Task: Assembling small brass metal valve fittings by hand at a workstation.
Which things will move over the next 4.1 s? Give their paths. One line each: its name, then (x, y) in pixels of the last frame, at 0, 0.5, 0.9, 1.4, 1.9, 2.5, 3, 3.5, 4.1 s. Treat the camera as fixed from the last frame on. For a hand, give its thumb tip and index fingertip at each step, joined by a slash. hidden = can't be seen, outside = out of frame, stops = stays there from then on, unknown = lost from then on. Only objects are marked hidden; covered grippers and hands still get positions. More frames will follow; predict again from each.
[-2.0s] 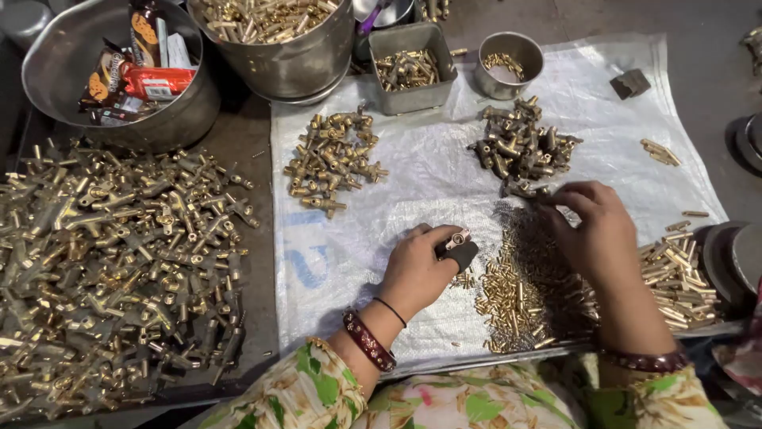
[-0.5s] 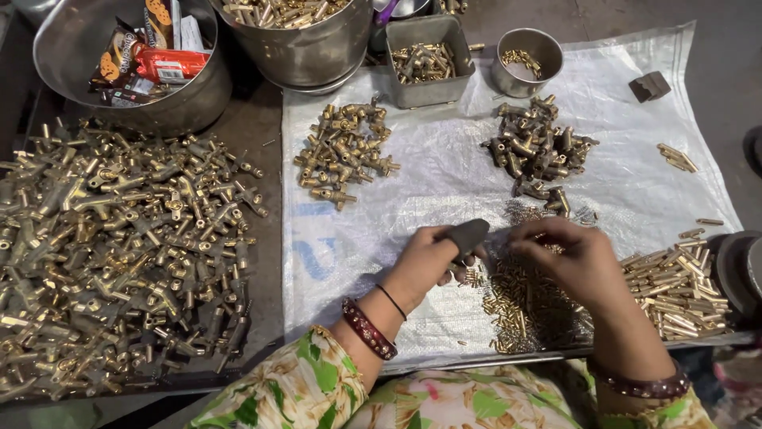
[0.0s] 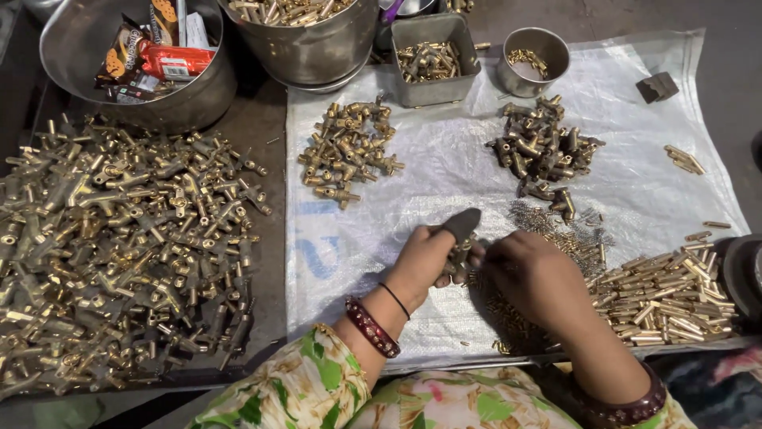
brass valve body: (458, 256) (459, 261) (463, 279) hidden hidden hidden hidden hidden hidden
brass valve body: hidden hidden (537, 197) (488, 219) (468, 245) (465, 248) (457, 235) (463, 243) (480, 262)
left hand: (467, 222)/(478, 251) (458, 235)/(470, 247) (487, 242)/(484, 273) (479, 249)/(481, 239) (473, 259)/(480, 238) (479, 264)/(478, 234) (475, 242)/(480, 233) (481, 252)/(488, 242) (481, 281)/(491, 256)
right hand: (495, 272)/(493, 252) (480, 257)/(485, 242) (539, 208)/(548, 195) (510, 232)/(508, 207) (492, 236)/(498, 228) (488, 250)/(488, 240) (599, 254)/(611, 248) (619, 245)/(630, 231) (513, 257)/(501, 247)

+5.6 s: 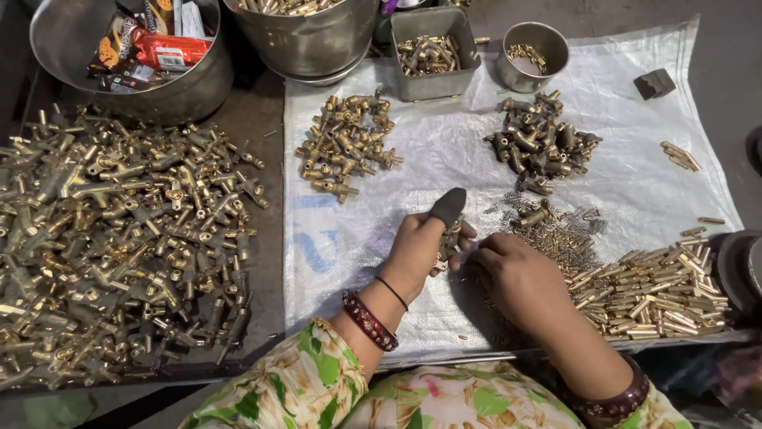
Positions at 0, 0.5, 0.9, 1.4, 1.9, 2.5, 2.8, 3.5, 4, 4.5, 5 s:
brass valve body: (449, 244) (451, 246) (454, 261) (275, 183) hidden hidden hidden hidden hidden hidden hidden
brass valve body: (533, 216) (533, 216) (533, 216) (529, 211) (486, 208) (448, 237) (464, 243) (430, 217) (428, 218) (432, 221) (465, 249)
left hand: (452, 206)/(469, 235) (449, 216)/(468, 239) (471, 218)/(477, 244) (296, 187)/(289, 168) (445, 252)/(432, 181) (451, 253)/(456, 229) (469, 263)/(481, 236) (443, 229)/(455, 215) (437, 233)/(452, 216) (447, 232)/(457, 220) (464, 266)/(485, 252)
right hand: (490, 276)/(477, 256) (491, 244)/(490, 228) (481, 251)/(484, 238) (541, 196)/(548, 189) (496, 206)/(501, 188) (484, 239)/(484, 224) (484, 243)/(486, 229) (524, 266)/(526, 253) (511, 288)/(522, 273) (518, 280)/(530, 267) (511, 248)/(504, 232)

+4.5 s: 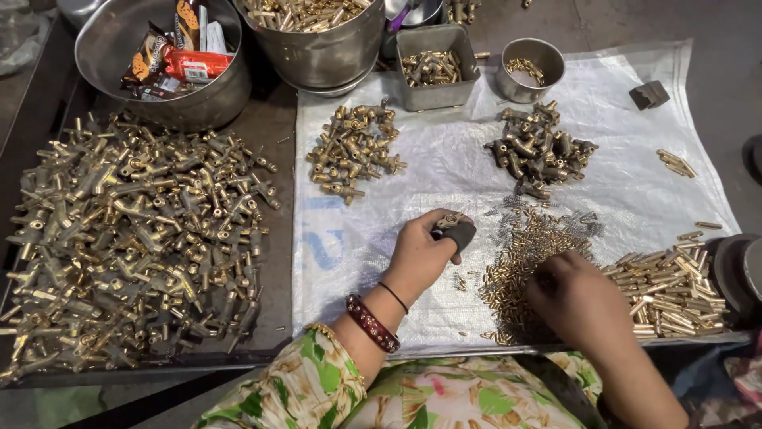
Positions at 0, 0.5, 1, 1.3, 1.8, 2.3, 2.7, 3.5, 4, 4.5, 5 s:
brass valve body: (446, 224) (479, 252) (490, 261) (478, 267) (461, 252) (459, 256) (463, 264) (461, 260) hidden hidden hidden
brass valve body: hidden hidden hidden hidden hidden hidden hidden (522, 196) (460, 235) (466, 246) (473, 255)
left hand: (461, 236)/(471, 224) (477, 270)/(499, 257) (487, 286)/(494, 277) (481, 253)/(489, 265) (466, 219)/(476, 249) (463, 219)/(472, 254) (473, 226)/(476, 264) (470, 233)/(483, 235) (468, 247)/(483, 215) (468, 260)/(480, 235) (463, 272)/(479, 240)
right hand: (532, 286)/(545, 273) (526, 253)/(518, 237) (520, 253)/(515, 235) (509, 255)/(512, 225) (484, 275)/(476, 245) (485, 256)/(481, 243) (483, 263)/(488, 251) (535, 196)/(547, 181) (558, 209)/(560, 197) (489, 248)/(488, 234) (517, 246)/(517, 230)

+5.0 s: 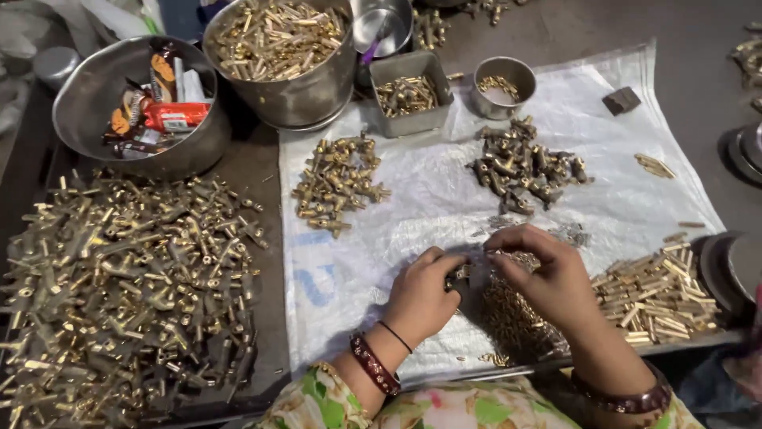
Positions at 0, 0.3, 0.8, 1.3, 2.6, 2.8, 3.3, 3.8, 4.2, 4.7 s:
brass valve body: (457, 274) (460, 280) (180, 255) (427, 271) (459, 293) (447, 282) (446, 275) (441, 276) (440, 273) (444, 284)
left hand: (450, 291)/(461, 258) (464, 299)/(472, 268) (195, 259)/(180, 230) (450, 285)/(453, 253) (463, 271)/(474, 279) (454, 262)/(465, 274) (451, 259)/(463, 275) (441, 241)/(457, 279) (439, 242)/(450, 268) (449, 249)/(462, 270)
right hand: (497, 261)/(495, 245) (484, 285)/(480, 274) (682, 234)/(684, 224) (660, 227)/(667, 223) (479, 273)/(472, 254) (532, 226)/(528, 213) (490, 248)/(483, 238) (484, 248)/(485, 237) (461, 272)/(460, 260) (458, 280)/(462, 268)

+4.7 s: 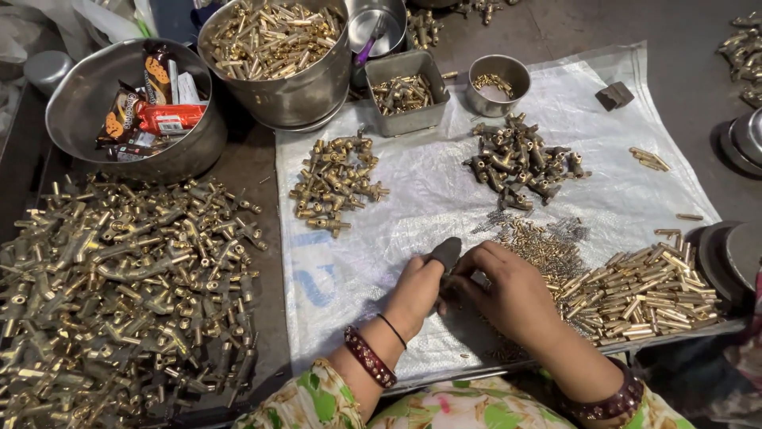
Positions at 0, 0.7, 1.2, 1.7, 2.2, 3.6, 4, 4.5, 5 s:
brass valve body: hidden (450, 251) (438, 255) (451, 272) (438, 263) (476, 279) (468, 303) (460, 290) (444, 276)
left hand: (453, 248)/(465, 270) (461, 270)/(465, 250) (454, 269)/(454, 252) (459, 283)/(462, 256) (453, 274)/(463, 261) (476, 299)/(481, 272) (483, 280)/(488, 293) (472, 263)/(476, 287) (446, 236)/(462, 272)
right hand: (462, 279)/(466, 268) (476, 256)/(467, 247) (543, 224)/(534, 209) (483, 279)/(468, 260) (597, 247)/(590, 226) (505, 261)/(502, 252) (496, 287)/(492, 272) (530, 225)/(529, 217) (500, 250)/(498, 236)

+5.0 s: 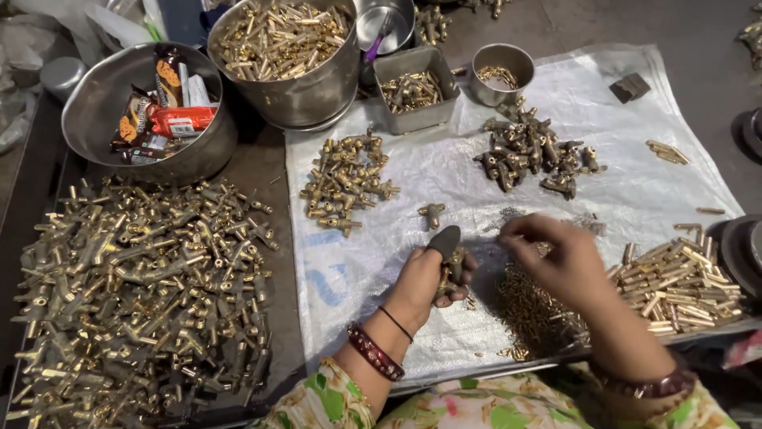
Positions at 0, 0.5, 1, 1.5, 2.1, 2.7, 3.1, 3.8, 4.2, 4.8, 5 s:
brass valve body: (432, 214) (432, 214) (440, 210) (444, 249) (467, 257) (481, 278) (466, 249) (482, 279) (471, 299) (440, 262) (442, 264)
left hand: (453, 233)/(470, 270) (463, 242)/(477, 263) (514, 329)/(526, 334) (448, 230)/(460, 229) (461, 274)/(473, 253) (486, 292)/(490, 264) (460, 267)/(475, 250) (477, 298)/(487, 266) (489, 275)/(497, 283) (446, 228)/(458, 241) (443, 231)/(461, 250)
right hand: (508, 247)/(505, 234) (477, 271)/(481, 260) (439, 226)/(444, 209) (499, 251)/(498, 239) (497, 266)/(494, 250) (518, 285)/(509, 267) (704, 227)/(712, 210) (506, 271)/(499, 258) (502, 280)/(499, 259) (483, 306)/(472, 291) (477, 310)/(471, 294)

